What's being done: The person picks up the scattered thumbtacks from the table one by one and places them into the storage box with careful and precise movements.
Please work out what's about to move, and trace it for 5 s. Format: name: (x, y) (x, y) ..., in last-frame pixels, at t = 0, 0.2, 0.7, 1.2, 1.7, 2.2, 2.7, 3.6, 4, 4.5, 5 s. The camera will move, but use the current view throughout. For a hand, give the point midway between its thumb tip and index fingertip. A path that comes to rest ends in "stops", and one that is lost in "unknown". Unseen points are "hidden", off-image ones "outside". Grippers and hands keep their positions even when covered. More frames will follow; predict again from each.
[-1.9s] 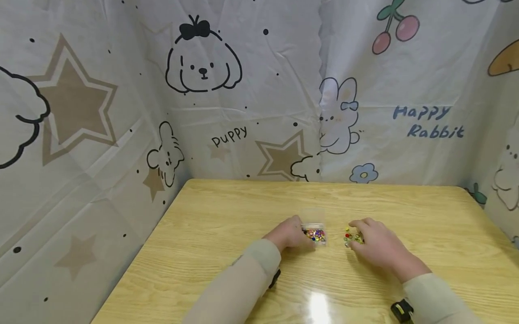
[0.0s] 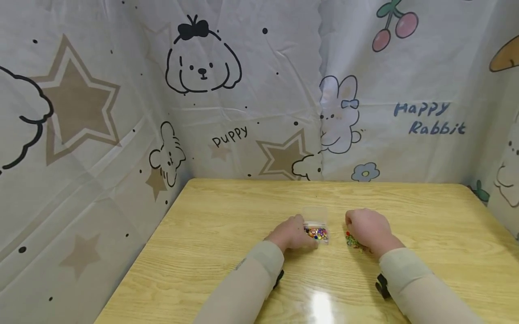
red thumbtack: (348, 235) (348, 235) (348, 235) (348, 235) (348, 235) (348, 235) (338, 235) (321, 235) hidden hidden hidden
right hand: (343, 223) (336, 227) (312, 229) (311, 232) (323, 223) (340, 227) (338, 230) (312, 234) (311, 234) (331, 223) (338, 234)

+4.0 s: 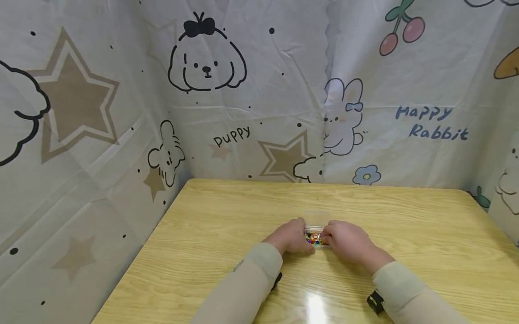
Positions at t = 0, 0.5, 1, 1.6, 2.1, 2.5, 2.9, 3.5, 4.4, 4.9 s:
right hand: (315, 237) (335, 226) (342, 237) (337, 234) (323, 235) (321, 238) (322, 237) (345, 235) (342, 230) (323, 234)

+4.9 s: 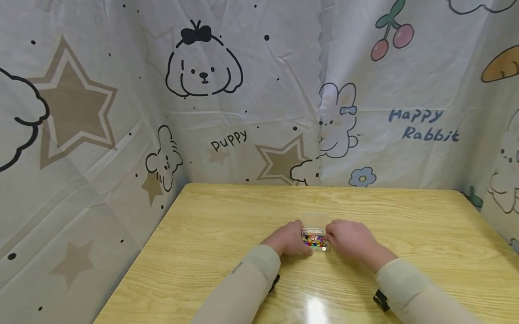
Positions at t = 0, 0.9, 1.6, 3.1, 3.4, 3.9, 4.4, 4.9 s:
right hand: (320, 236) (320, 235) (341, 239) (318, 236) (318, 238) (325, 233) (342, 241) (343, 242)

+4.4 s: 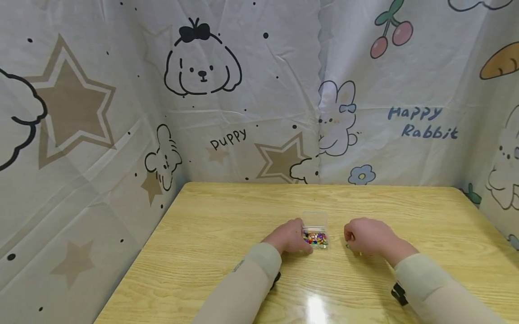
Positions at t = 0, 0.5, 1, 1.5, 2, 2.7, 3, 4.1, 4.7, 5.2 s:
right hand: (342, 239) (343, 240) (337, 236) (320, 235) (318, 237) (343, 225) (349, 228) (337, 230) (318, 233) (319, 234)

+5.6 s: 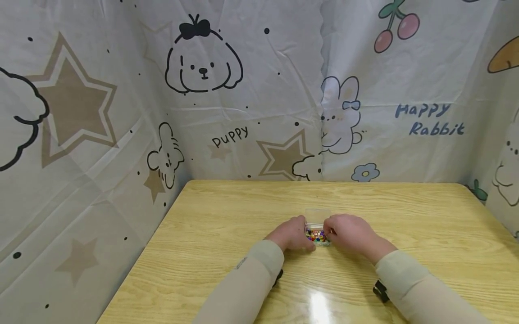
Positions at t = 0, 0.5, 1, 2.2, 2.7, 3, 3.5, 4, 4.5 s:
dark thumbtack: hidden hidden (365, 231) hidden (326, 234) hidden hidden hidden hidden
right hand: (321, 232) (335, 225) (366, 228) unknown

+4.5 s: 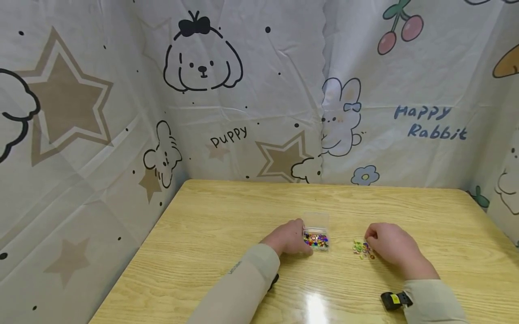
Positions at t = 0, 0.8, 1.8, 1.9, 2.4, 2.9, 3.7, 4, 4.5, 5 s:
purple thumbtack: (366, 242) (326, 240) hidden hidden hidden hidden hidden hidden hidden hidden
yellow-green thumbtack: (357, 243) (357, 243) (357, 243) (357, 243) (357, 242) (345, 237) (321, 239) hidden hidden hidden
right hand: (357, 236) (320, 238) (350, 235) (351, 236) (350, 239) (339, 234) (315, 237) (325, 233) (350, 233) (346, 236)

